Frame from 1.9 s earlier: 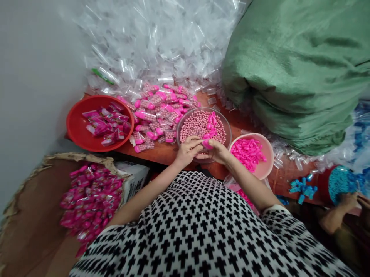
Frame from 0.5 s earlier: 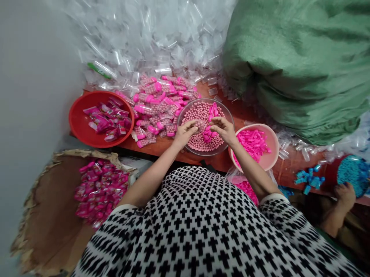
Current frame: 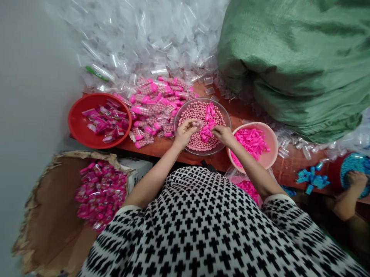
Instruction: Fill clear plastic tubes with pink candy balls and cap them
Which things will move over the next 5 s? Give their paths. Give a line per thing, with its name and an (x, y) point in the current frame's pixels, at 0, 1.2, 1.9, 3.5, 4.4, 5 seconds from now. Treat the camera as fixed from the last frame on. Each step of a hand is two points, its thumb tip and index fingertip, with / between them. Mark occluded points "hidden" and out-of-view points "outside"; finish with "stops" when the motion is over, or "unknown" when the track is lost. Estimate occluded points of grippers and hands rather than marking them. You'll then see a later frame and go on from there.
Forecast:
clear plastic tube: (197, 124) (190, 129) (195, 134) (190, 133) (148, 88) hidden
pink plastic cap: hidden (212, 133) (211, 134) (195, 128) (155, 86) hidden
left hand: (199, 128)/(198, 122) (189, 132)/(190, 127) (197, 137)/(198, 132) (195, 132)/(195, 132) (151, 90)/(145, 82) (190, 126)/(193, 124)
right hand: (211, 133)/(209, 134) (215, 136)/(213, 133) (214, 136)/(213, 132) (193, 141)/(194, 122) (203, 127)/(203, 123) (195, 124)/(197, 124)

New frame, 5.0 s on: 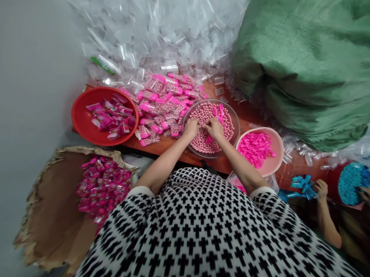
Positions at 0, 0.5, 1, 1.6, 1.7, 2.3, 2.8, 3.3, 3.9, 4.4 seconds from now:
clear plastic tube: (202, 125) (205, 125) (208, 133) (199, 131) (199, 131) (201, 138) (207, 138) (210, 141) (209, 140) (206, 135)
left hand: (199, 126)/(201, 125) (207, 128)/(206, 122) (212, 136)/(210, 129) (201, 134)/(201, 129) (202, 135)/(201, 130) (206, 139)/(205, 136) (211, 139)/(211, 136) (215, 141)/(216, 140) (214, 140)/(214, 138) (208, 136)/(209, 133)
right hand: (204, 125)/(206, 125) (210, 132)/(205, 124) (212, 142)/(215, 136) (217, 140)/(216, 138) (212, 142)/(211, 142) (209, 140)/(210, 133) (218, 138)/(218, 130) (215, 143)/(215, 142) (214, 142)/(211, 136) (216, 133)/(211, 134)

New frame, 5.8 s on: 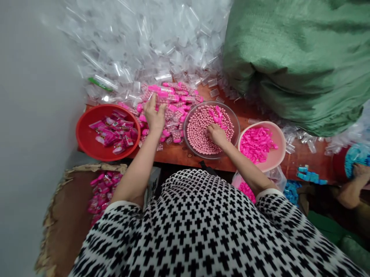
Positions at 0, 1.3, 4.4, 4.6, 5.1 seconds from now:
clear plastic tube: hidden (202, 139) hidden (225, 132) (221, 130)
pink plastic cap: hidden (219, 136) (235, 130) (231, 126) (225, 123)
right hand: (209, 132)/(208, 132) (221, 142)/(220, 139) (232, 136)/(230, 126) (227, 137)/(227, 122) (221, 135)/(224, 117)

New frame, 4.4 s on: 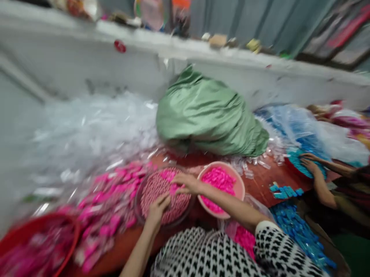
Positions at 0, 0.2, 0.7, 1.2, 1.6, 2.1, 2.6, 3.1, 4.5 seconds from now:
clear plastic tube: hidden (166, 194) (165, 192) (162, 196) (158, 202) (149, 205) (93, 201) hidden hidden
pink plastic cap: (174, 188) (171, 186) (169, 184) (164, 189) (160, 194) (150, 198) (101, 193) hidden hidden
clear plastic tube: hidden hidden hidden hidden hidden hidden hidden (171, 161) (167, 206)
right hand: (173, 194)/(169, 186) (170, 197)/(168, 183) (169, 196)/(166, 180) (164, 203)/(161, 185) (158, 207)/(158, 189) (150, 216)/(152, 194) (160, 188)/(159, 182) (172, 165)/(172, 161) (167, 208)/(168, 205)

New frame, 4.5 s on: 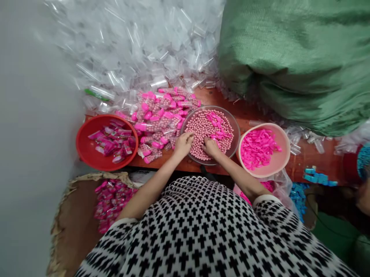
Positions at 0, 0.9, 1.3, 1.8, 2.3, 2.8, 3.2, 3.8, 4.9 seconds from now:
clear plastic tube: (203, 144) (197, 139) (206, 140) (202, 140) (203, 142) (210, 142) (212, 140) (211, 138) (207, 142)
pink plastic cap: hidden hidden hidden (215, 142) (219, 140) (219, 140) (223, 135) (221, 141) (213, 139)
left hand: (192, 138)/(196, 135) (200, 140)/(198, 138) (206, 145)/(205, 137) (203, 144)/(206, 139) (205, 143)/(204, 136) (212, 145)/(212, 137) (214, 143)/(213, 134) (211, 138)/(212, 132) (210, 143)/(210, 136)
right hand: (205, 146)/(205, 144) (203, 142)/(204, 131) (207, 146)/(207, 142) (220, 145)/(220, 144) (219, 146)/(222, 143) (221, 149)/(220, 140) (224, 138)/(223, 134) (221, 142)/(219, 145) (215, 144)/(210, 134)

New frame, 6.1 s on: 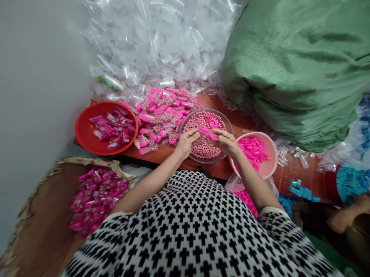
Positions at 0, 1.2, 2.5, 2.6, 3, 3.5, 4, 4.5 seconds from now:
clear plastic tube: (199, 135) (167, 116) hidden hidden hidden hidden hidden hidden
pink plastic cap: (207, 132) (175, 113) hidden hidden hidden hidden hidden hidden
clear plastic tube: hidden (205, 139) (201, 134) (201, 136) (204, 143) (194, 147) (200, 145) (199, 145)
left hand: (203, 135)/(204, 130) (172, 120)/(172, 114) (199, 138)/(201, 135) (201, 138)/(202, 134) (203, 145)/(204, 141) (197, 149)/(197, 145) (201, 147)/(203, 144) (202, 147)/(202, 144)
right hand: (218, 139)/(211, 131) (204, 140)/(204, 140) (203, 141)/(203, 134) (207, 141)/(206, 133) (204, 146)/(205, 144) (215, 144)/(214, 141) (208, 145)/(209, 140) (205, 147)/(204, 143)

